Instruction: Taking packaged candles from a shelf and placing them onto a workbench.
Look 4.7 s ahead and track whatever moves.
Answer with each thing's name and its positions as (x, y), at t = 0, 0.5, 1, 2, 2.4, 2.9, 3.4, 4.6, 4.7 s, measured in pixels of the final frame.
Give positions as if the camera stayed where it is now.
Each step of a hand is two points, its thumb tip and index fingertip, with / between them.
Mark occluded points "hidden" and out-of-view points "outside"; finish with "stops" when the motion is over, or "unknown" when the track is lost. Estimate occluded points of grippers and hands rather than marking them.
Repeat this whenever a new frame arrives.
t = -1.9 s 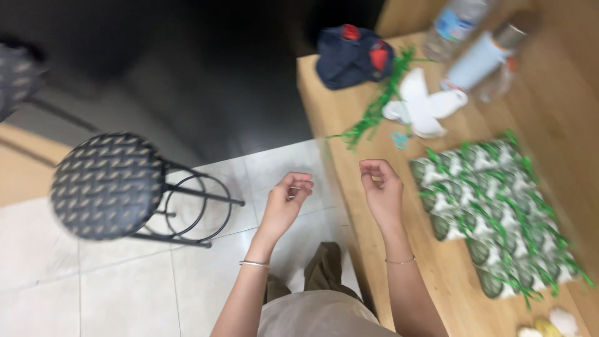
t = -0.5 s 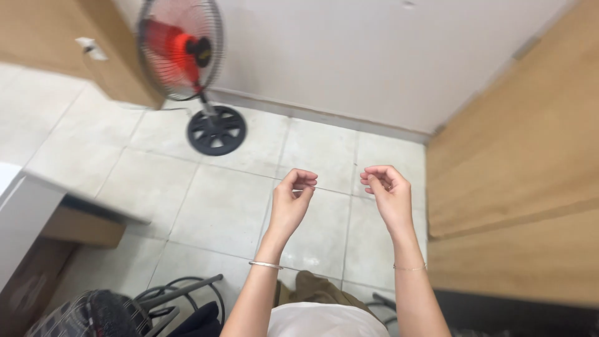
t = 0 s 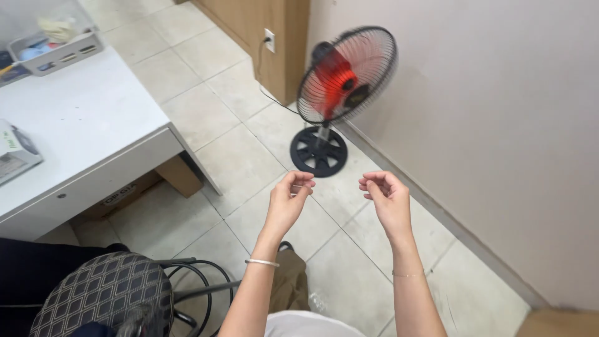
left hand: (306, 186)/(310, 177) (215, 65)/(216, 61) outside outside outside outside outside outside outside
right hand: (369, 181)/(365, 176) (257, 47)/(254, 46) outside outside outside outside outside outside outside

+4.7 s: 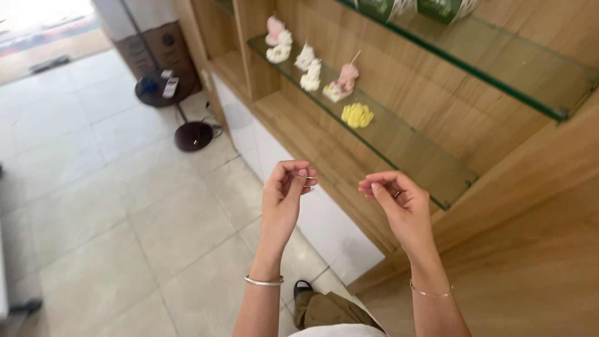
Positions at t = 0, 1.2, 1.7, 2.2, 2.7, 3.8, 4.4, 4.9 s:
green leaf-print gift box with ribbon: (446, 8) (446, 8) (372, 27) (345, 82) outside hidden hidden hidden
left hand: (302, 170)/(307, 166) outside outside (273, 11)/outside (322, 261)/(399, 272) unknown
right hand: (375, 183)/(370, 178) (364, 4)/outside outside (312, 42)/(356, 20) outside unknown

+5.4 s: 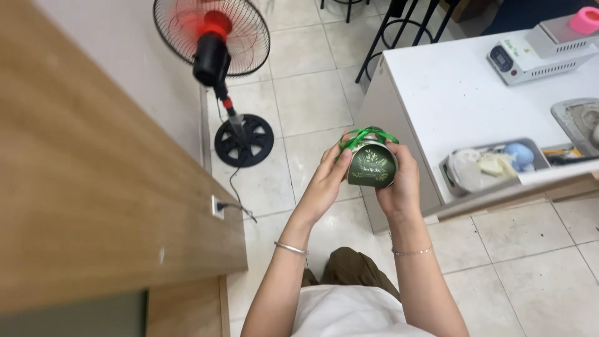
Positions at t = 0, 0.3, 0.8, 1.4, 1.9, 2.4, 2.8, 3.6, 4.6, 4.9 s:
green leaf-print gift box with ribbon: (371, 159) (358, 96) (345, 23) outside outside outside outside outside outside outside
left hand: (344, 151)/(351, 134) (339, 76)/(345, 70) outside outside outside outside outside outside outside outside
right hand: (391, 146)/(383, 141) (376, 72)/(369, 69) outside outside outside outside outside outside outside outside

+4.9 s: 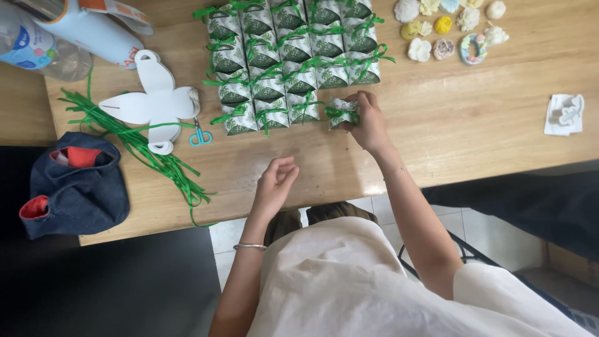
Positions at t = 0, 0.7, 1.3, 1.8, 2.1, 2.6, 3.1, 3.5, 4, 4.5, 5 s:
green leaf-print gift box with ribbon: (343, 113) (323, 114) (298, 129) (298, 129) hidden hidden hidden hidden hidden hidden hidden
left hand: (296, 170)/(292, 160) (287, 171)/(283, 164) (234, 237)/(230, 228) outside outside outside outside outside outside outside outside
right hand: (342, 126)/(349, 100) (325, 125)/(330, 101) (304, 132)/(303, 116) outside outside outside outside outside outside outside outside

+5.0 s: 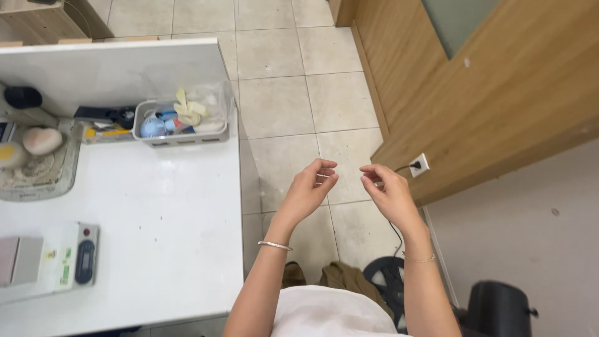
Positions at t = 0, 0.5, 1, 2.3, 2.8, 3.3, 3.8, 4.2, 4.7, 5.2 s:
left hand: (336, 176)/(334, 166) (297, 44)/(296, 42) outside outside outside outside outside outside outside outside
right hand: (363, 179)/(362, 171) (325, 43)/(324, 40) outside outside outside outside outside outside outside outside

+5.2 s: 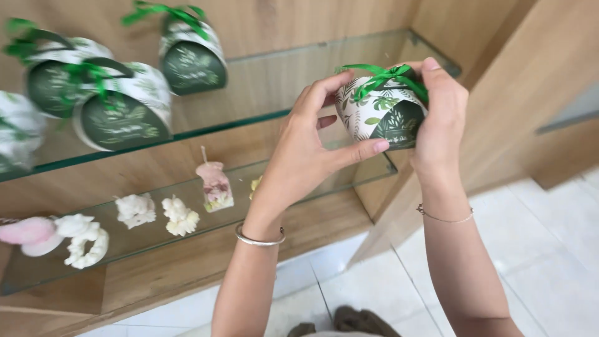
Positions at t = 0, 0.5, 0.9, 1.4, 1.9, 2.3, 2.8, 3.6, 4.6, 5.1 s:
green leaf-print gift box with ribbon: (384, 110) (489, 184) outside outside outside outside outside outside outside outside
left hand: (383, 150)/(352, 74) (470, 196)/(451, 165) (585, 225)/(562, 198) outside outside outside outside outside outside outside
right hand: (436, 63)/(399, 72) (521, 197)/(523, 168) outside outside outside outside outside outside outside outside

